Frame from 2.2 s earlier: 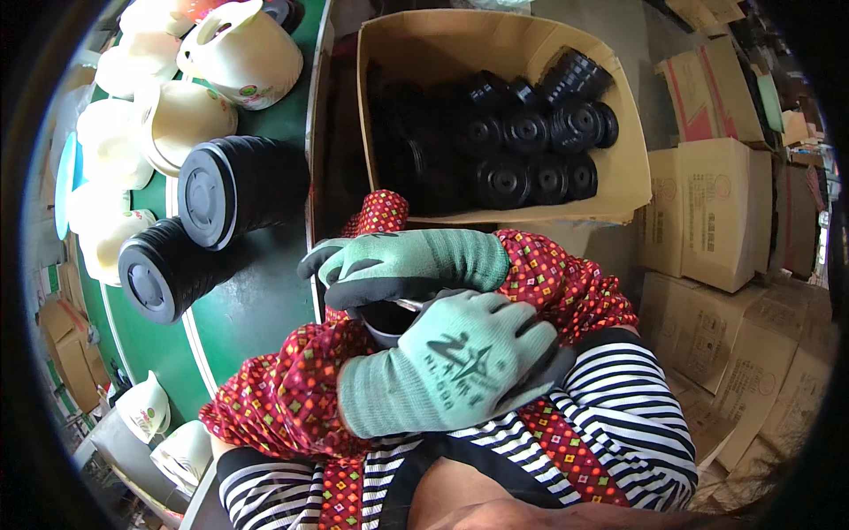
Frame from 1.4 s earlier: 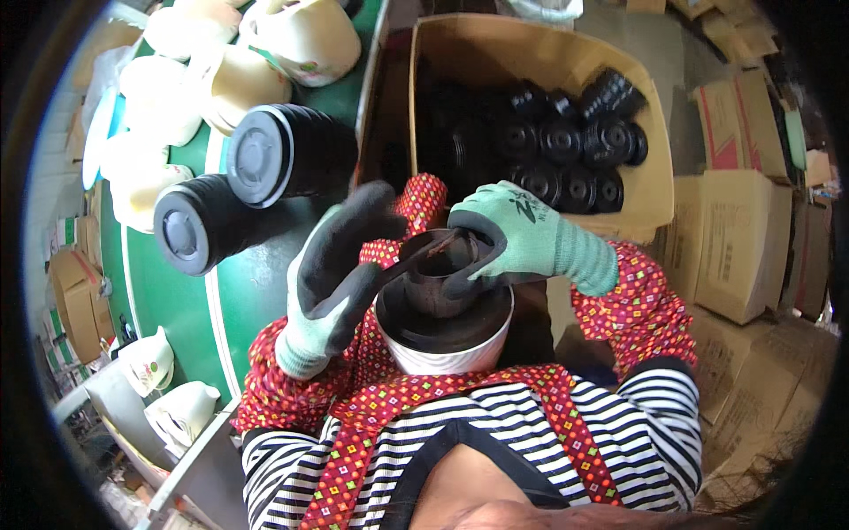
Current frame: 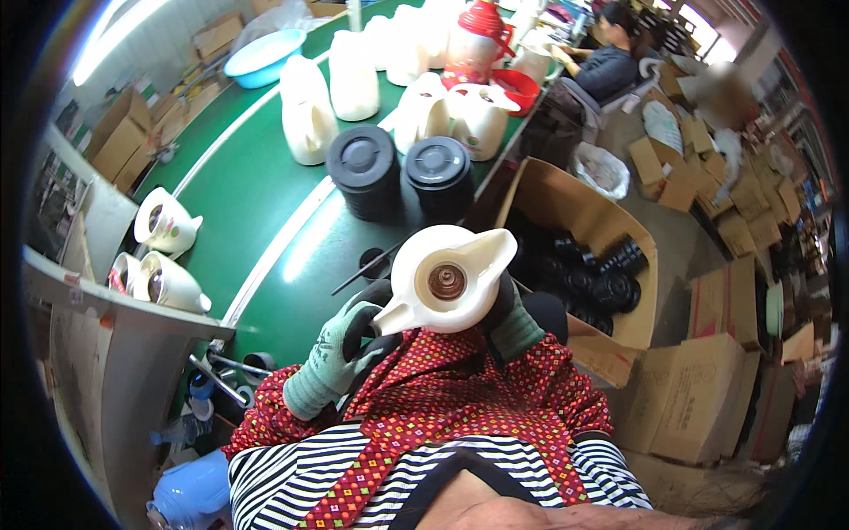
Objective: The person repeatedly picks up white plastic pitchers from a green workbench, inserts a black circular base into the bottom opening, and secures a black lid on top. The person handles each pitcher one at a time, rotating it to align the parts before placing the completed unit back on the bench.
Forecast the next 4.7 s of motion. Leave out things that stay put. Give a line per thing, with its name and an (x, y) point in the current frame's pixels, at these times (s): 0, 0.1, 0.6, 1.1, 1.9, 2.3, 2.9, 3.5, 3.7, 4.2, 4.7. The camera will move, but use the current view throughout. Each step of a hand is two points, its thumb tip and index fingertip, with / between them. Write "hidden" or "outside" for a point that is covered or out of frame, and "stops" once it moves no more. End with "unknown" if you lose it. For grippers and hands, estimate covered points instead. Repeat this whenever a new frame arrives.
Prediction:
white plastic pitcher: (448, 278) (420, 274) (289, 265) (260, 247) (251, 132) (265, 125) stops
white plastic pitcher: (166, 221) (166, 221) (166, 221) (166, 221) (166, 221) (166, 221) (199, 196) (423, 288) (463, 298) (383, 294) (366, 286)
left hand: (392, 344)/(389, 317) (371, 339)/(362, 324) (289, 310)/(284, 300) (280, 306)/(270, 298) (248, 144)/(249, 154) (243, 151)/(205, 150) (206, 211)/(192, 208) (348, 312)/(356, 238) (373, 301)/(367, 242) (366, 303)/(369, 271) (360, 302)/(365, 276)
right hand: (466, 254)/(440, 250) (441, 253)/(422, 245) (319, 258)/(325, 226) (269, 234)/(280, 202) (366, 300)/(358, 269) (456, 297)/(453, 282) (414, 283)/(404, 258) (452, 274)/(438, 253) (534, 285)/(509, 278) (432, 227)/(441, 192) (424, 188)/(434, 145)

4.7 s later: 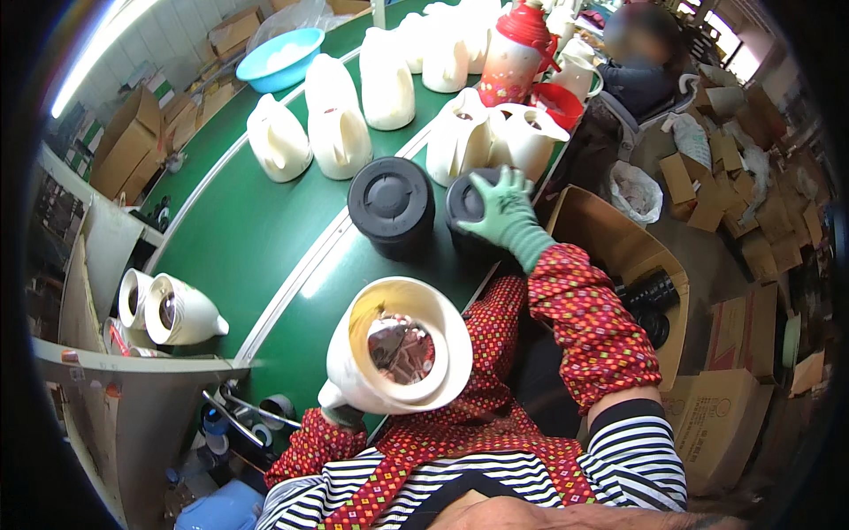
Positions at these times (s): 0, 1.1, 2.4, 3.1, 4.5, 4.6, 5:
white plastic pitcher: (395, 348) (480, 374) (477, 416) (491, 380) (543, 406) (530, 394) (513, 388)
black circular base: (475, 199) (559, 372) (572, 446) (547, 385) hidden hidden hidden
left hand: (388, 361)/(393, 329) (425, 345)/(426, 306) (494, 381)/(507, 377) (476, 365)/(489, 327) (516, 442)/(545, 364) (527, 447)/(547, 378) (490, 443)/(512, 408)
right hand: (461, 226)/(474, 176) (572, 347)/(531, 334) (531, 489)/(559, 418) (549, 371)/(539, 344) (552, 401)/(569, 361) (571, 392)/(547, 367) (558, 377)/(531, 364)

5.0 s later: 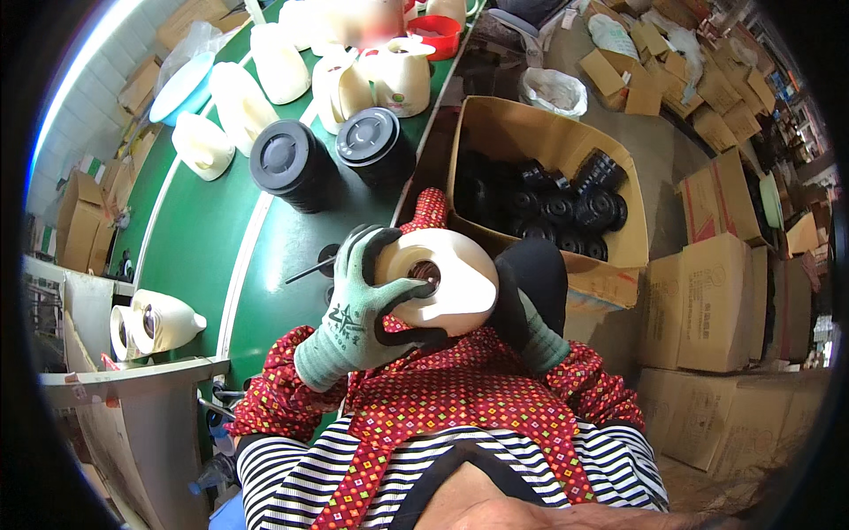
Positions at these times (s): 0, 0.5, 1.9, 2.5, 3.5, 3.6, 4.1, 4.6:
white plastic pitcher: (440, 280) (421, 293) (472, 300) (486, 284) stops
metal socket wrench with rod handle: (328, 260) (328, 260) (348, 251) (486, 197) (500, 206) (509, 210) (478, 205) (499, 210)
black circular base: hidden hidden (473, 247) (498, 222) stops
left hand: (424, 337)/(423, 288) (421, 346)/(418, 299) (334, 277)/(333, 239) (441, 200)/(459, 169) (474, 200)/(486, 177) (475, 239)/(490, 207) (557, 258)/(573, 220) (490, 231)/(483, 247)
right hand: (496, 263)/(471, 262) (447, 338)/(432, 297) (489, 272)/(483, 253) (474, 184)/(472, 191) (529, 237)/(513, 220) (514, 205)/(505, 206) (443, 213)/(434, 225) (494, 220)/(485, 207)

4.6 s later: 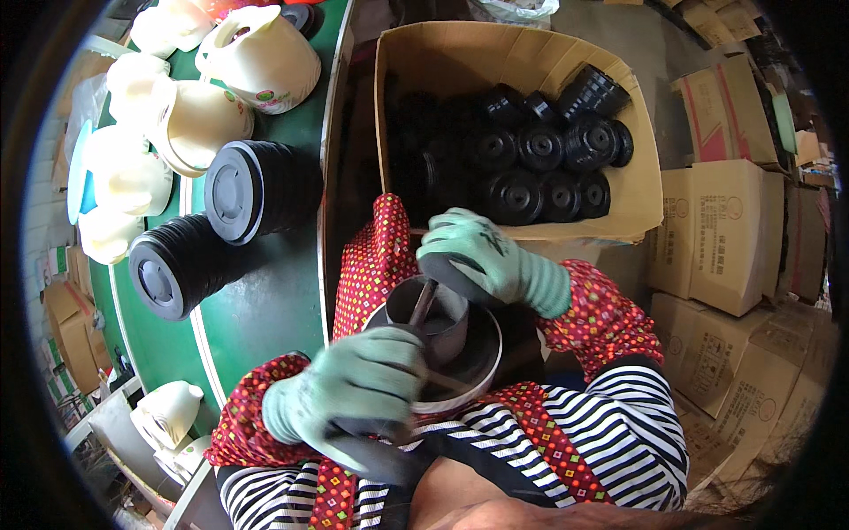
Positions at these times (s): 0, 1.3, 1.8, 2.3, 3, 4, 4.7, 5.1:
white plastic pitcher: (451, 387) (367, 342) (137, 327) (134, 279) stops
white plastic pitcher: (166, 413) (166, 413) (166, 413) (166, 413) (168, 418) (283, 397) (263, 391) (287, 428)
metal socket wrench with rod handle: (427, 318) (258, 317) stops
black circular base: (458, 358) (433, 267) hidden hidden hidden hidden hidden hidden
black circular base: (232, 192) (232, 192) (232, 192) (232, 192) (232, 192) (232, 192) (215, 230) (308, 423)
left hand: (387, 487)/(401, 429) (339, 425)/(294, 379) (155, 344)/(160, 333) (168, 319)/(135, 335) (200, 433)/(183, 438) (285, 391)/(264, 345) (265, 416)/(251, 379) (304, 400)/(297, 356)
right hand: (435, 283)/(418, 259) (426, 265)/(400, 266) (315, 338)/(310, 326) (327, 341)/(319, 335) (259, 393)/(234, 343) (287, 381)/(281, 353) (237, 256)/(204, 189) (348, 453)/(293, 353)

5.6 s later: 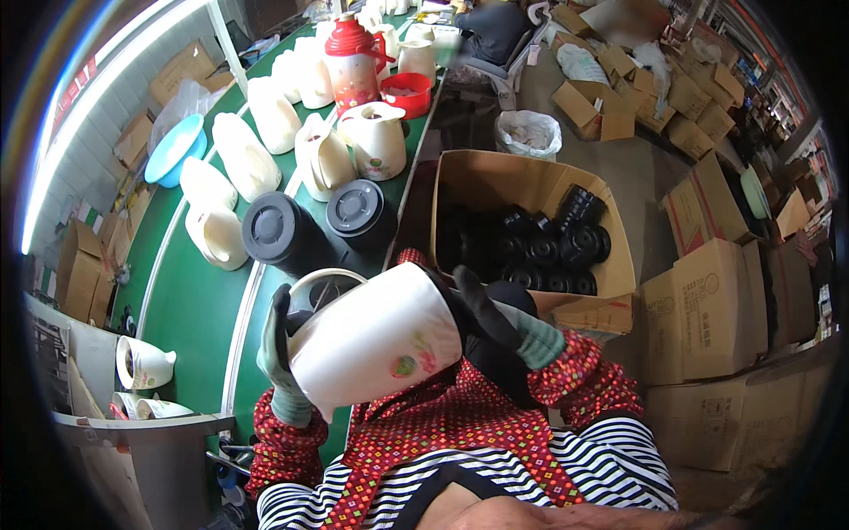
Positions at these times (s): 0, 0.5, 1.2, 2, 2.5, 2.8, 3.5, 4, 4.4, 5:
white plastic pitcher: (375, 339) (401, 362) (375, 394) (422, 356) (401, 370) (416, 365) (439, 356) (433, 335) (475, 340) (451, 308)
metal socket wrench with rod handle: (332, 291) (332, 291) (332, 291) (332, 291) (332, 291) (332, 291) (332, 291) (332, 291) (332, 291) (365, 283)
black circular base: (451, 305) (487, 331) (443, 365) (490, 343) hidden hidden hidden hidden (502, 295) (447, 295)
left hand: (335, 333)/(303, 288) (347, 333)/(318, 278) (350, 361)/(374, 313) (376, 338)/(391, 303) (390, 352)/(365, 310) (393, 406)/(409, 340) (417, 403)/(439, 363) (442, 384)/(388, 301) (355, 339)/(323, 290) (339, 318)/(340, 288)
right hand: (451, 288)/(425, 272) (487, 300)/(425, 292) (459, 427)/(453, 333) (456, 326)/(433, 305) (437, 403)/(409, 327) (458, 403)/(423, 349) (458, 399)/(436, 361) (486, 323)/(465, 314) (490, 292)/(499, 283) (462, 301)/(446, 264)

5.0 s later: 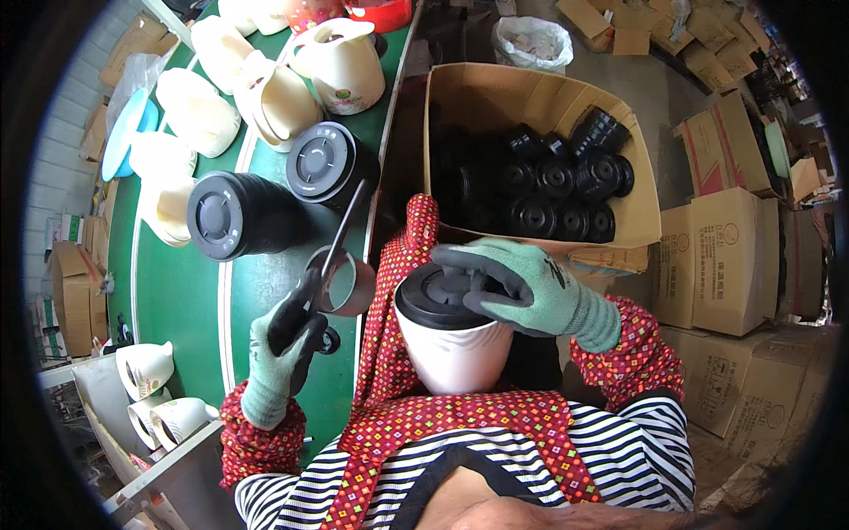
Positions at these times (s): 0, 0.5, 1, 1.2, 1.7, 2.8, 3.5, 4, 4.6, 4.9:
white plastic pitcher: (454, 339) (477, 310) (477, 310) (477, 310) (477, 310) (477, 310) (477, 310) (446, 342) (312, 351) (170, 334)
metal socket wrench with rod handle: (338, 280) (460, 250) (477, 269) (462, 270) (450, 262) (448, 243) (459, 257) (318, 276) (307, 288) (301, 294)
black circular base: (447, 294) (425, 278) (425, 278) (425, 278) (425, 278) (425, 278) (425, 278) (462, 283) (398, 288) hidden
left hand: (317, 324)/(312, 281) (420, 258)/(435, 204) (455, 251)/(454, 197) (421, 228)/(426, 226) (439, 216)/(447, 201) (536, 344)/(557, 278) (402, 225)/(394, 178) (300, 299)/(311, 318) (329, 429)/(306, 387) (192, 362)/(196, 350)
right hand: (468, 304)/(442, 255) (452, 234)/(445, 225) (478, 248)/(465, 225) (489, 282)/(478, 216) (463, 292)/(464, 227) (432, 250)/(399, 233) (474, 223)/(485, 219) (483, 321)/(471, 265) (377, 247)/(351, 270) (347, 306)/(335, 292)

